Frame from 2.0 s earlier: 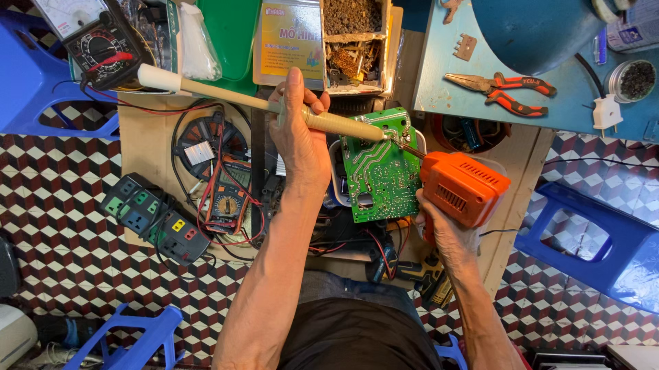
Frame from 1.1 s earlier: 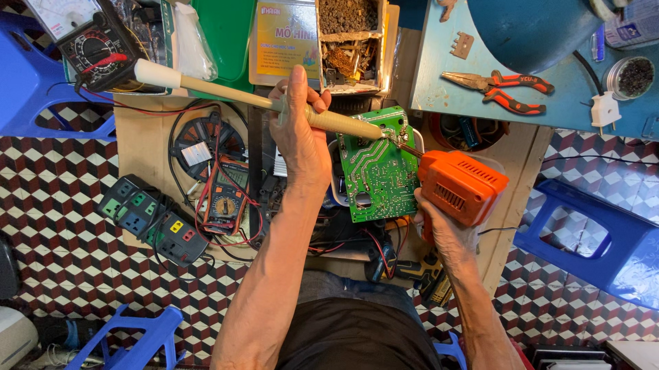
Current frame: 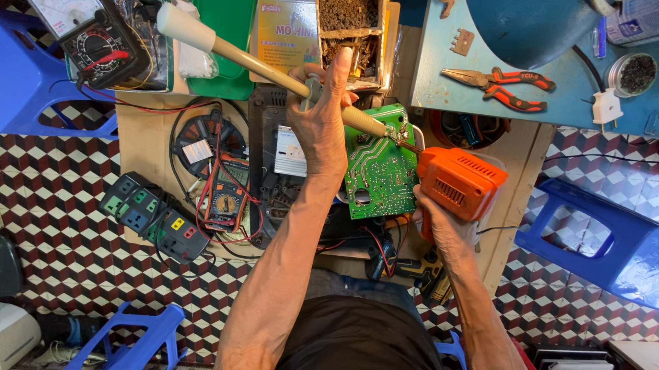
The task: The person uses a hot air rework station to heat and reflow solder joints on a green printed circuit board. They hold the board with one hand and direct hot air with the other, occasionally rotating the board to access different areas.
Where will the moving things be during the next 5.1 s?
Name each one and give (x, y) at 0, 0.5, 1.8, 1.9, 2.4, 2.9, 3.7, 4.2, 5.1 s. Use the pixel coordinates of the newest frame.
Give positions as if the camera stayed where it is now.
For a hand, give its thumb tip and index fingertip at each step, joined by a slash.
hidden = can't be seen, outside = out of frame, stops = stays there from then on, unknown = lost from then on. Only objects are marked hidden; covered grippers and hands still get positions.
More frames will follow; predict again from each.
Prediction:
beige desoldering pump: (299, 88) (251, 116) (395, 253) (405, 250) (422, 246) (390, 301) (302, 154) (304, 152) (307, 167)
orange soldering gun: (458, 184) (496, 231) (465, 238) (465, 238) (465, 238) (465, 238) (465, 238) (518, 215) outside
left hand: (346, 67)/(331, 72) (288, 117)/(258, 92) (443, 262)/(448, 248) (450, 260)/(451, 249) (454, 250)/(454, 244) (390, 306)/(379, 280) (318, 152)/(315, 151) (317, 130)/(315, 130) (313, 140)/(317, 146)
right hand: (418, 194)/(423, 188) (478, 236)/(502, 223) (471, 238)/(440, 238) (479, 236)/(446, 235) (497, 231)/(455, 225) (459, 229)/(444, 239) (421, 270)/(417, 269) (507, 226)/(540, 212) outside

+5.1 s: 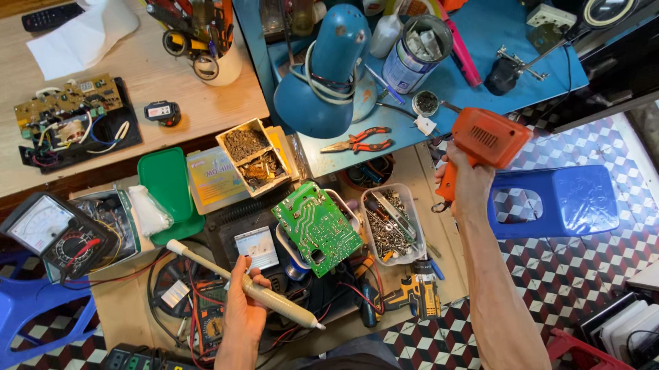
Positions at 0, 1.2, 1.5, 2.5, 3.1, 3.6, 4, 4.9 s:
beige desoldering pump: (245, 284) (227, 258) (198, 239) (205, 233) (210, 227) stops
orange soldering gun: (486, 140) (469, 158) (371, 216) (338, 225) stops
left hand: (239, 260)/(247, 263) (225, 243)/(235, 247) (194, 223)/(202, 219) (201, 210)/(214, 214) (218, 204)/(220, 207) stops
right hand: (451, 147)/(453, 147) (442, 166)/(450, 162) (375, 230)/(378, 220) (354, 245)/(358, 238) stops

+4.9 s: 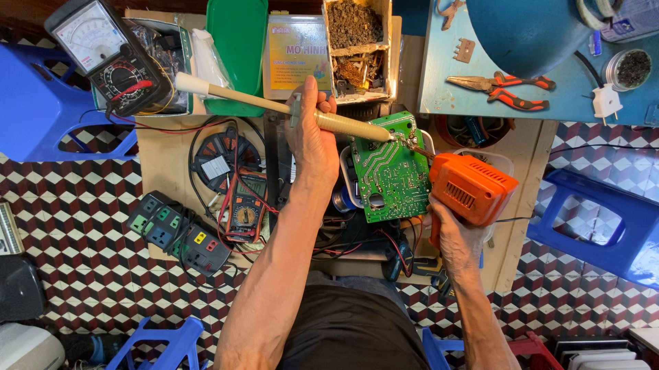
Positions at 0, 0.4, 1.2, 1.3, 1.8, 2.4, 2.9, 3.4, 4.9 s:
left hand: (307, 85)/(307, 89) (307, 85)/(307, 89) (305, 86)/(305, 90) (304, 86)/(305, 90) (303, 86)/(304, 89) (303, 85)/(305, 89) (311, 79)/(310, 86) (313, 78)/(311, 88) (324, 79)/(325, 91)
right hand: (433, 200)/(440, 192) (431, 199)/(442, 188) (428, 205)/(467, 179) (428, 204)/(463, 179) (431, 204)/(457, 181) (427, 199)/(453, 178) (429, 203)/(454, 180) (428, 203)/(450, 180) (430, 201)/(439, 190)

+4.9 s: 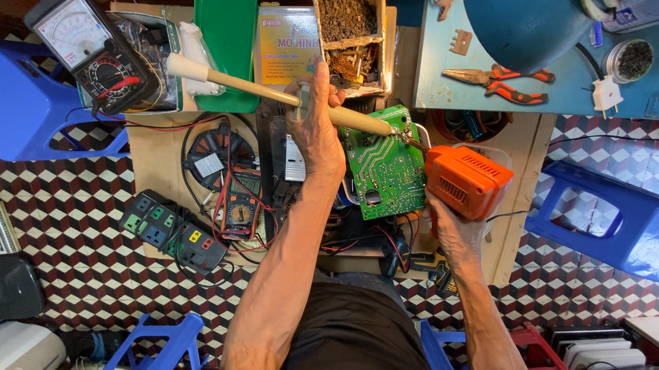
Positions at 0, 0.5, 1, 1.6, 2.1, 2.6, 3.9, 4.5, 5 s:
beige desoldering pump: (290, 100) (292, 102) (245, 131) (286, 148) (285, 149) (283, 154) stops
orange soldering gun: (466, 182) (466, 182) (517, 232) (465, 208) stops
green printed circuit board: (386, 162) (386, 162) (386, 162) (386, 162) (378, 155) (383, 172) (425, 200) (419, 199) (418, 195)
left hand: (320, 72)/(321, 85) (323, 74)/(326, 90) (262, 117)/(253, 114) (298, 153)/(275, 139) (333, 155)/(323, 141) (326, 144)/(334, 134) (404, 169)/(400, 152) (399, 163)/(390, 150) (400, 161)/(391, 151)
right hand: (430, 196)/(438, 185) (429, 194)/(435, 186) (480, 231)/(505, 223) (455, 222)/(497, 207) (346, 180)/(396, 140) (353, 206)/(410, 162) (456, 221)/(417, 188) (445, 213)/(402, 191) (449, 206)/(411, 187)

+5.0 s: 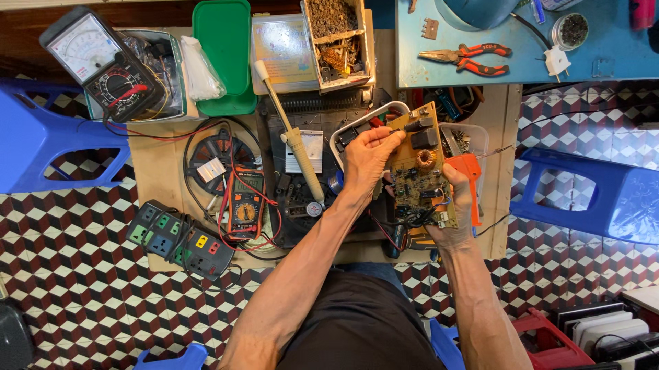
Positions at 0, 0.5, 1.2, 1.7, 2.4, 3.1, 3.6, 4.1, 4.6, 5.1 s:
green printed circuit board: (420, 168) (417, 165) (396, 148) (394, 119) (398, 116) (395, 115) (390, 117) (406, 111) stops
left hand: (400, 135)/(390, 130) (395, 136)/(388, 131) (375, 131)/(383, 127) (377, 104)/(391, 95) (377, 101)/(391, 97) (373, 100)/(386, 95) (364, 110)/(381, 104) (350, 108)/(385, 96) (392, 95)/(390, 78) (400, 89)/(392, 75)
right hand: (450, 165)/(414, 155) (444, 164)/(407, 156) (389, 185)/(415, 138) (384, 156)/(424, 105) (387, 150)/(428, 100) (389, 156)/(425, 104) (385, 146)/(424, 95) (384, 143)/(430, 101) (433, 85)/(450, 58) (430, 81)/(436, 59)

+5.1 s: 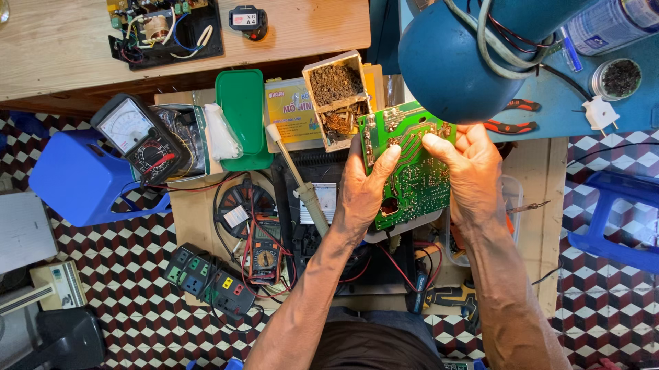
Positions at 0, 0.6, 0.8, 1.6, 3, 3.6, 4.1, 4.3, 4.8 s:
left hand: (396, 150)/(393, 131) (403, 150)/(392, 129) (402, 149)/(389, 133) (391, 147)/(379, 120) (397, 149)/(390, 134) stops
right hand: (429, 139)/(437, 113) (435, 139)/(435, 127) (432, 139)/(431, 129) (429, 135)/(423, 122) (421, 148)/(424, 137) stops

